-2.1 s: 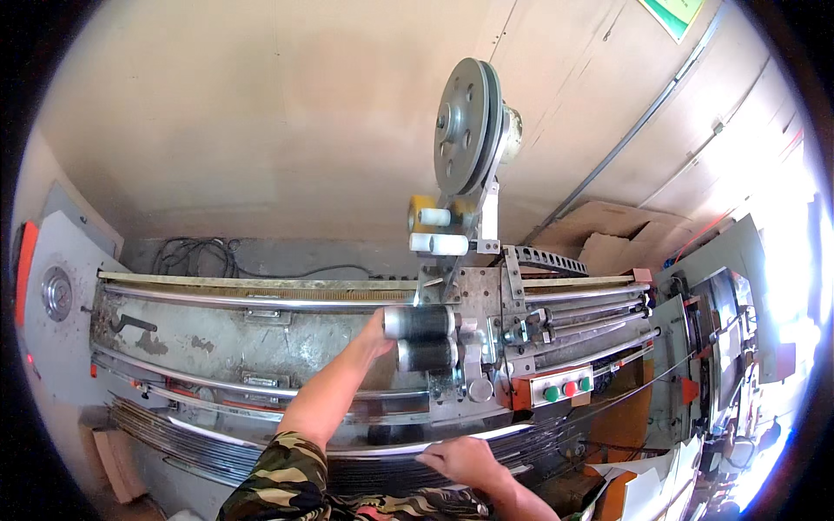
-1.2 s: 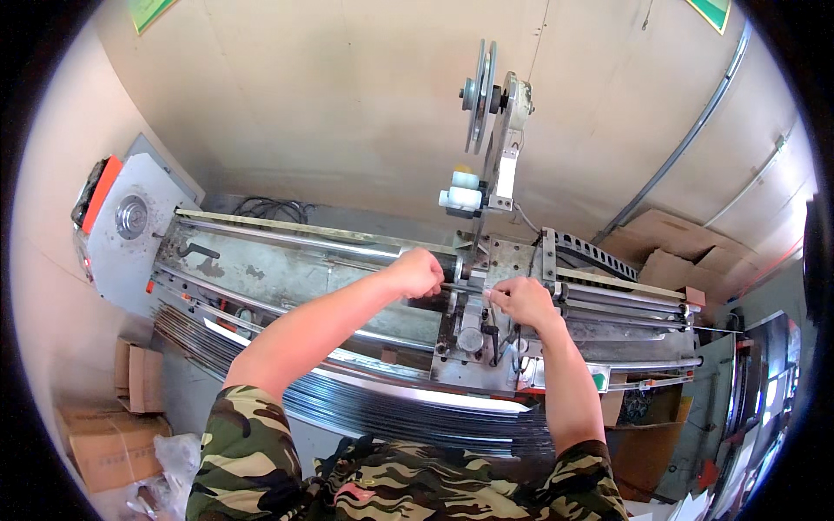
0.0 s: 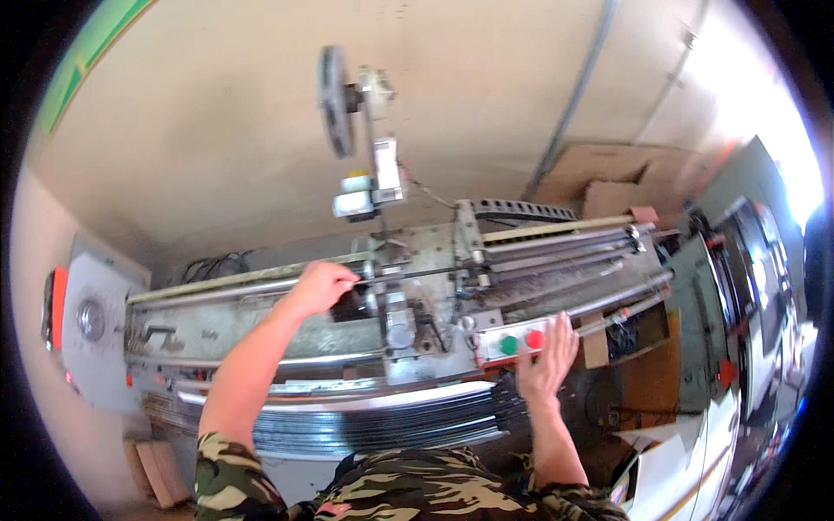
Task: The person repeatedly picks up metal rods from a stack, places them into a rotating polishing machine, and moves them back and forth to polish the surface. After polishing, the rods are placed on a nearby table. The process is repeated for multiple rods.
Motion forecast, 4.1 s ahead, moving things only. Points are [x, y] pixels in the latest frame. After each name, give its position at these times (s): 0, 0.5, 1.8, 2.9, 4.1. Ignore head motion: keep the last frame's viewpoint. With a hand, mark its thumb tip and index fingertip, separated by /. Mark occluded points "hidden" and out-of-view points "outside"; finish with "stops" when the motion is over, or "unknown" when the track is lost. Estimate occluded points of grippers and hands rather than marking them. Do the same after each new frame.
thin dark metal rod: [463, 268] [457, 272] [449, 293] [191, 337] [235, 306]
left hand: [352, 286]/[352, 281] [353, 297]/[351, 282] [357, 320]/[356, 302] [141, 353]/[137, 336] [138, 324]/[141, 314]
right hand: [521, 343]/[551, 317] [427, 285]/[431, 279] [498, 380]/[503, 363] [233, 441]/[221, 397] [278, 349]/[275, 292]

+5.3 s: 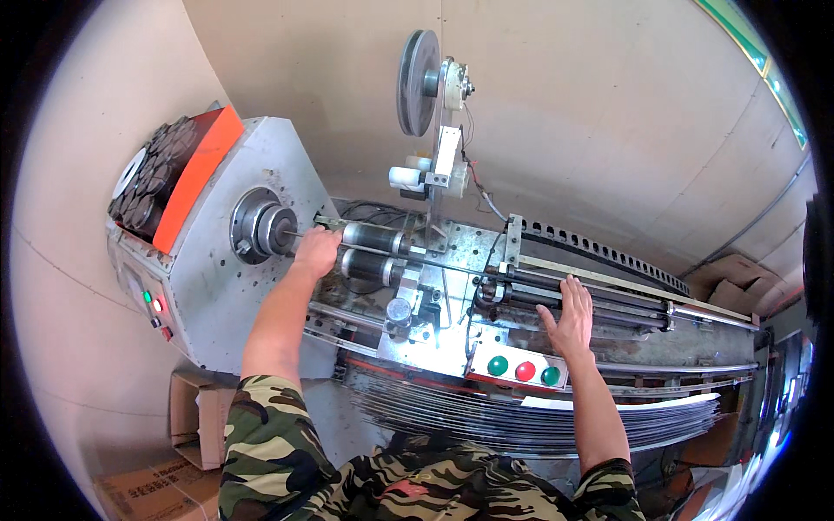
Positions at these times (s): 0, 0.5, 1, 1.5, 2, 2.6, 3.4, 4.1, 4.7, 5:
thin dark metal rod: [456, 268] [451, 268] [441, 266] [431, 262] [417, 261] [398, 260] [424, 261] [411, 259] [405, 257] [427, 270]
left hand: [332, 245]/[335, 241] [327, 245]/[332, 241] [326, 246]/[330, 243] [323, 244]/[327, 241] [319, 244]/[324, 241] [313, 248]/[318, 245] [324, 251]/[329, 247] [326, 247]/[330, 246] [333, 249]/[337, 246] [368, 263]/[369, 260]
right hand: [544, 308]/[565, 281] [539, 304]/[562, 280] [531, 301]/[555, 278] [499, 295]/[525, 269] [481, 292]/[507, 271] [474, 294]/[499, 276] [489, 294]/[515, 276] unknown

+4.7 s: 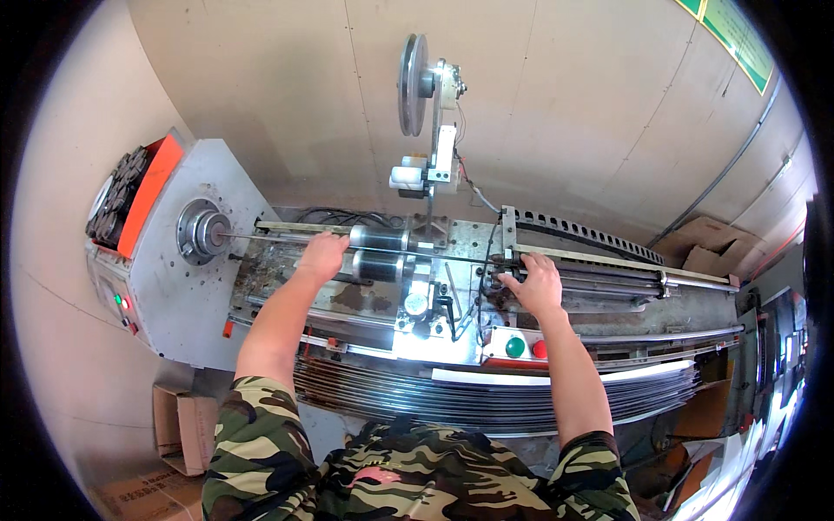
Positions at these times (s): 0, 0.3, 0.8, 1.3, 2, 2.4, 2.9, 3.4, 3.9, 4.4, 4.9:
thin dark metal rod: [412, 254] [434, 266] [426, 261] [423, 261] [419, 258] [415, 259] [405, 261] [407, 260] [435, 259] [440, 262] [408, 258]
left hand: [336, 252]/[341, 248] [374, 263]/[375, 261] [378, 259]/[379, 257] [382, 259]/[383, 258] [382, 258]/[384, 256] [375, 260]/[378, 256] [347, 256]/[353, 249] [315, 251]/[325, 244] [378, 258]/[386, 251] [410, 261]/[416, 257] [365, 257]/[376, 250]
right hand: [503, 278]/[524, 258] [523, 287]/[538, 271] [526, 286]/[542, 269] [529, 286]/[545, 270] [529, 284]/[545, 268] [529, 276]/[546, 259] [491, 269]/[498, 255] [486, 265]/[494, 253] [494, 266]/[499, 253] [497, 266]/[502, 255] [490, 268]/[496, 255]

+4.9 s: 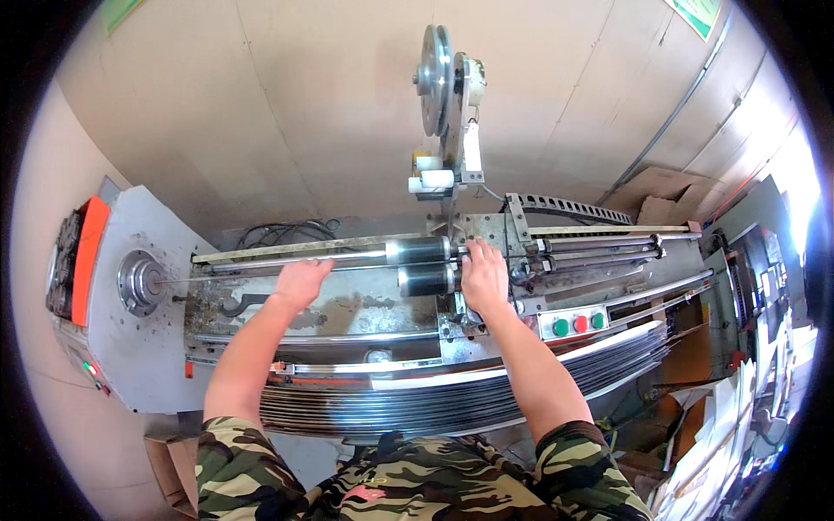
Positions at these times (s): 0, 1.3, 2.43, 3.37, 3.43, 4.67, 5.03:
thin dark metal rod: [365, 268] [396, 269] [402, 269] [383, 273] [382, 272] [402, 266] [399, 267]
left hand: [316, 276]/[327, 265] [344, 276]/[352, 266] [398, 275]/[402, 270] [414, 274]/[417, 268] [413, 273]/[416, 267] [400, 272]/[404, 268] [401, 270]/[404, 266]
right hand: [467, 261]/[470, 244] [484, 262]/[485, 242] [490, 263]/[492, 244] [502, 263]/[505, 243] [501, 262]/[504, 243] [494, 262]/[497, 241] [493, 259]/[497, 239]

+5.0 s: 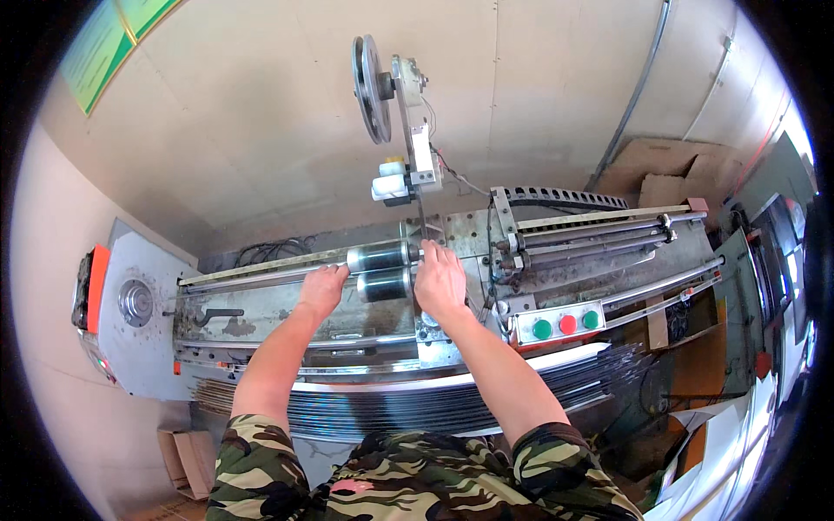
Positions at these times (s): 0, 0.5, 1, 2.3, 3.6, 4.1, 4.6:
thin dark metal rod: [326, 277] [321, 279] [315, 281] [310, 285] [274, 279] [275, 283] [384, 388]
left hand: [338, 280]/[342, 276] [343, 281]/[347, 276] [351, 282]/[355, 276] [379, 279]/[384, 272] [220, 292]/[228, 286] [197, 289]/[199, 287] [277, 390]/[279, 383]
right hand: [422, 266]/[426, 243] [431, 265]/[434, 245] [439, 264]/[443, 243] [460, 267]/[452, 242] [339, 289]/[344, 274] [300, 283]/[304, 277] [441, 392]/[444, 387]

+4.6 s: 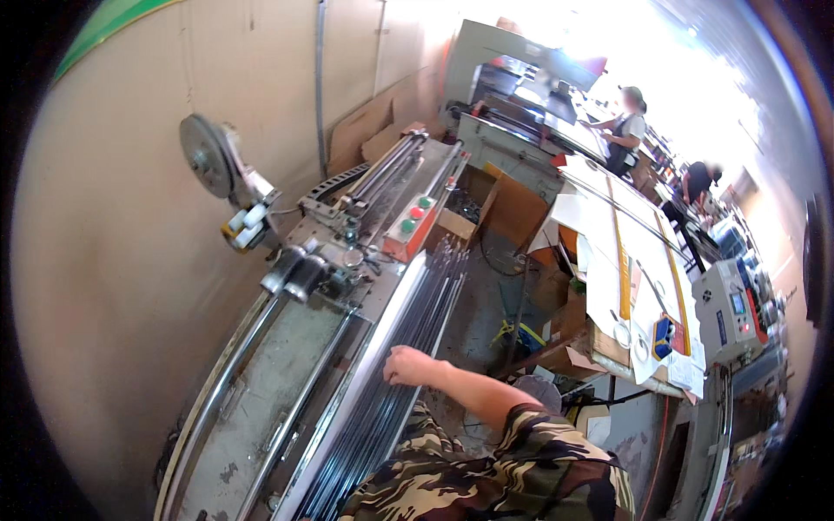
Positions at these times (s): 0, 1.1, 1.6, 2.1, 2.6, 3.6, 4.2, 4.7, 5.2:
small bunch of thin dark rods: hidden [603, 193] [603, 193] [617, 197] [654, 78] hidden hidden hidden hidden
thin dark metal rod: hidden hidden hidden hidden hidden hidden [439, 389] [416, 329] [381, 238]
left hand: outside [464, 247]/[457, 247] [495, 199]/[491, 198] [518, 173]/[514, 175] [522, 178]/[520, 176] [452, 367]/[435, 355] [407, 448]/[396, 444] [390, 402]/[375, 411] [274, 261]/[262, 278]
right hand: [390, 383]/[387, 379] [507, 204]/[502, 201] [633, 231]/[642, 224] [625, 211]/[626, 215] [662, 87]/[668, 95] [469, 222]/[469, 237] [463, 282]/[468, 295] [439, 297]/[424, 280] [333, 294]/[344, 289]

